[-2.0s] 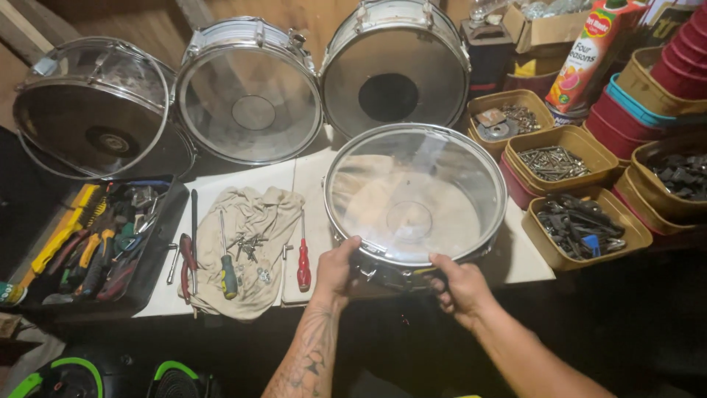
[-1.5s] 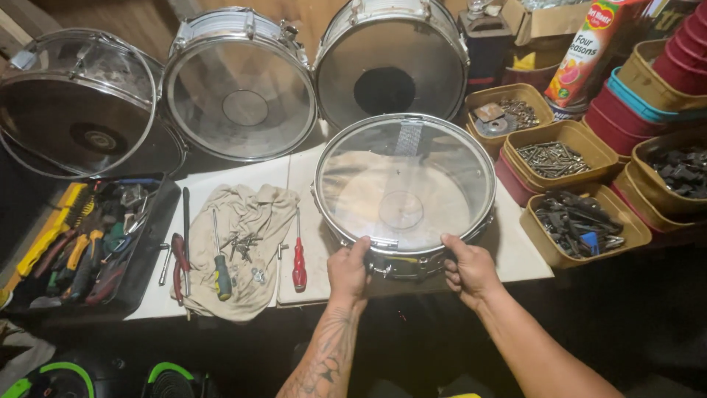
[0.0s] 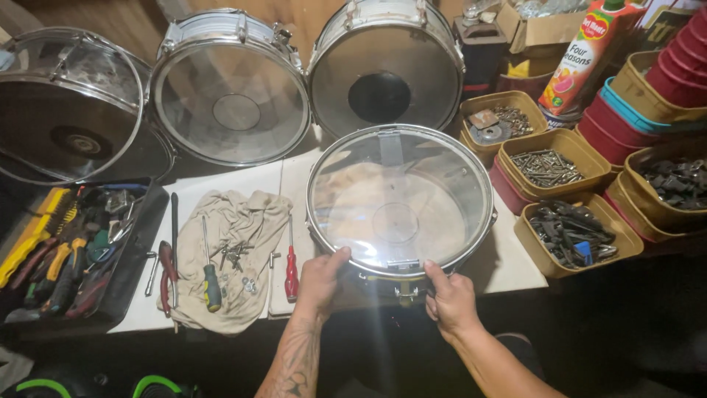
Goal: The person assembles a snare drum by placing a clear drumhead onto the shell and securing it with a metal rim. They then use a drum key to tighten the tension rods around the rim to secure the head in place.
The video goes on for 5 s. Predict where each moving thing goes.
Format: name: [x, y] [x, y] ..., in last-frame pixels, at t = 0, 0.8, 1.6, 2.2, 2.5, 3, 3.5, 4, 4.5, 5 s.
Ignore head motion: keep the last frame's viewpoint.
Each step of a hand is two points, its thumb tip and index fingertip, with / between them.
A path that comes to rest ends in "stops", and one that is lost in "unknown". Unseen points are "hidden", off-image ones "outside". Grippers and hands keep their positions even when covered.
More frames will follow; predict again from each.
snare drum with clear head and metal rim: [399, 207] [399, 206] [401, 205] [400, 204] [396, 207] [399, 221] [392, 227] stops
left hand: [347, 249]/[334, 271] [350, 251]/[347, 271] [305, 166]/[299, 191] [306, 169]/[297, 195] [305, 186]/[298, 213] [334, 255]/[342, 272] [329, 276]/[332, 287] [335, 271]/[347, 273] [335, 270]/[345, 280] [332, 271]/[333, 288]
right hand: [426, 261]/[440, 289] [431, 259]/[445, 281] [430, 258]/[448, 289] [430, 258]/[448, 288] [447, 252]/[450, 272] [490, 226]/[499, 241] [489, 229]/[489, 251] [492, 230]/[490, 253] [490, 230]/[496, 246] [491, 228]/[491, 252]

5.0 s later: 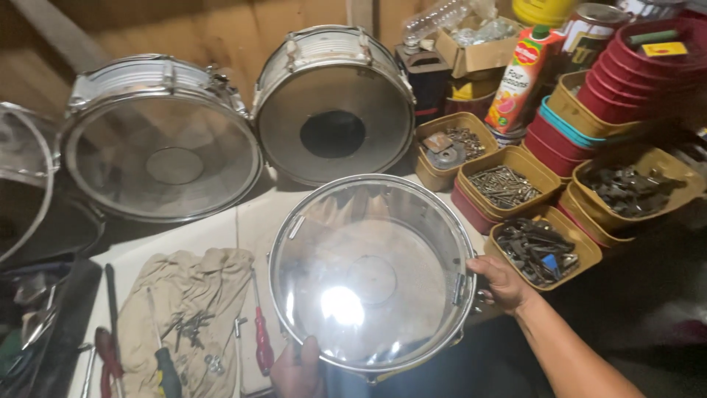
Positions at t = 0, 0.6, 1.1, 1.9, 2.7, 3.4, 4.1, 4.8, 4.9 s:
snare drum with clear head and metal rim: [372, 274] [363, 255] [366, 256] [379, 252] stops
metal tension rod: hidden hidden hidden hidden [184, 353] [192, 367] [195, 368] [200, 358] [198, 356]
left hand: [310, 339]/[314, 355] [205, 317]/[226, 318] [195, 374]/[195, 366] [171, 327]/[180, 322] [198, 361]/[197, 350] [197, 368]/[194, 358] [202, 365]/[199, 356] [206, 362]/[205, 356] [207, 367]/[206, 366]
right hand: [467, 261]/[471, 286] [446, 268]/[446, 289] [440, 271]/[443, 293] [453, 281]/[453, 300] [453, 283]/[456, 306] [449, 282]/[449, 301] stops

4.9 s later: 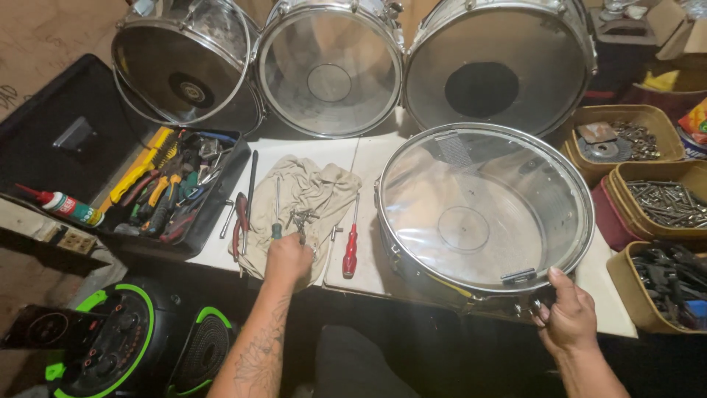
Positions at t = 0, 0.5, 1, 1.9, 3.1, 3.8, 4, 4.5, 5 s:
metal tension rod: [302, 237] [299, 245] [296, 253] [295, 248] hidden hidden hidden hidden hidden
left hand: [306, 247]/[304, 248] [303, 253]/[305, 257] [297, 254]/[297, 250] [298, 252]/[295, 242] [446, 281]/[447, 276] [440, 282]/[450, 281] [445, 285]/[455, 288] [460, 285]/[465, 291] [458, 280]/[468, 279]
right hand: [554, 268]/[543, 286] [552, 268]/[542, 288] [551, 266]/[544, 285] [550, 268]/[542, 289] [528, 258]/[525, 290] [526, 260]/[525, 292] [524, 261]/[517, 284] stops

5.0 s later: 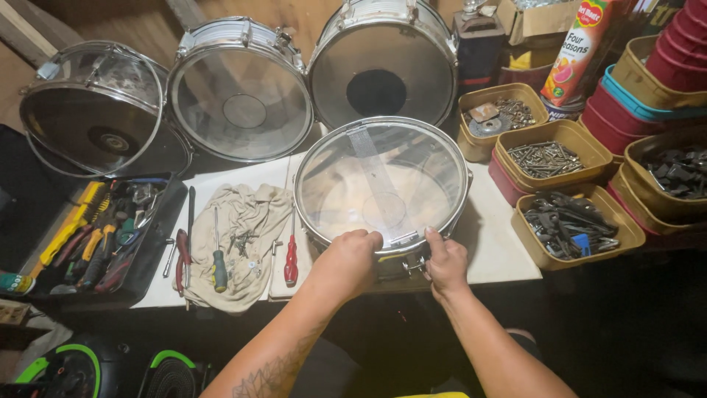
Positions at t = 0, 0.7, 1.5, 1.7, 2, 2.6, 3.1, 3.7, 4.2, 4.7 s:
left hand: [366, 258]/[376, 256] [363, 259]/[375, 260] [373, 270]/[364, 272] [372, 269]/[369, 274] [369, 271]/[367, 273] [375, 271]/[367, 270] [369, 270]/[368, 268] [375, 269]/[365, 272] [372, 270]/[364, 267] [371, 270]/[370, 267]

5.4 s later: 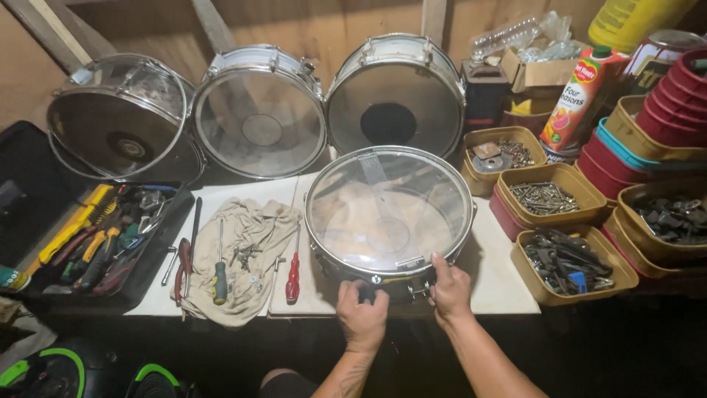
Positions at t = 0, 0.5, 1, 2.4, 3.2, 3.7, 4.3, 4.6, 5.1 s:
left hand: [374, 292]/[370, 288] [377, 291]/[372, 291] [376, 290]/[373, 290] [375, 291]/[373, 285] [358, 260]/[344, 274] [352, 273]/[350, 291] [356, 301]/[359, 319] [358, 294]/[366, 301] [357, 260]/[359, 276]
right hand: [435, 253]/[436, 278] [435, 253]/[439, 282] [435, 253]/[437, 278] [435, 254]/[437, 281] [431, 256]/[432, 275] [436, 274]/[432, 282] [440, 304]/[449, 335] [439, 296]/[438, 326] [436, 261]/[438, 275]

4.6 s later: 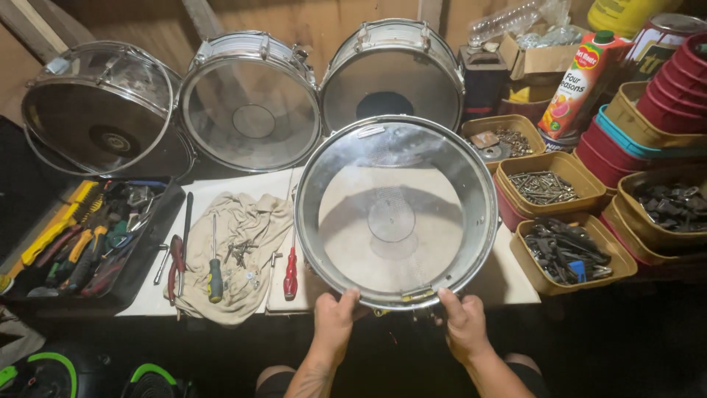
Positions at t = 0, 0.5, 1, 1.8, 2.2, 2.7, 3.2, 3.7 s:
metal tension rod: hidden hidden hidden hidden hidden [234, 248] [231, 243] [364, 352]
left hand: [358, 287]/[367, 294] [357, 252]/[359, 269] [385, 294]/[371, 290] [377, 284]/[378, 281] [296, 281]/[294, 278] [224, 259]/[234, 253] [232, 247]/[232, 243] [362, 360]/[359, 359]
right hand: [440, 288]/[439, 317] [436, 252]/[438, 266] [437, 252]/[441, 267] [438, 253]/[440, 268] [440, 252]/[439, 264] [439, 252]/[434, 263] [448, 297]/[438, 315] [364, 347]/[362, 347]

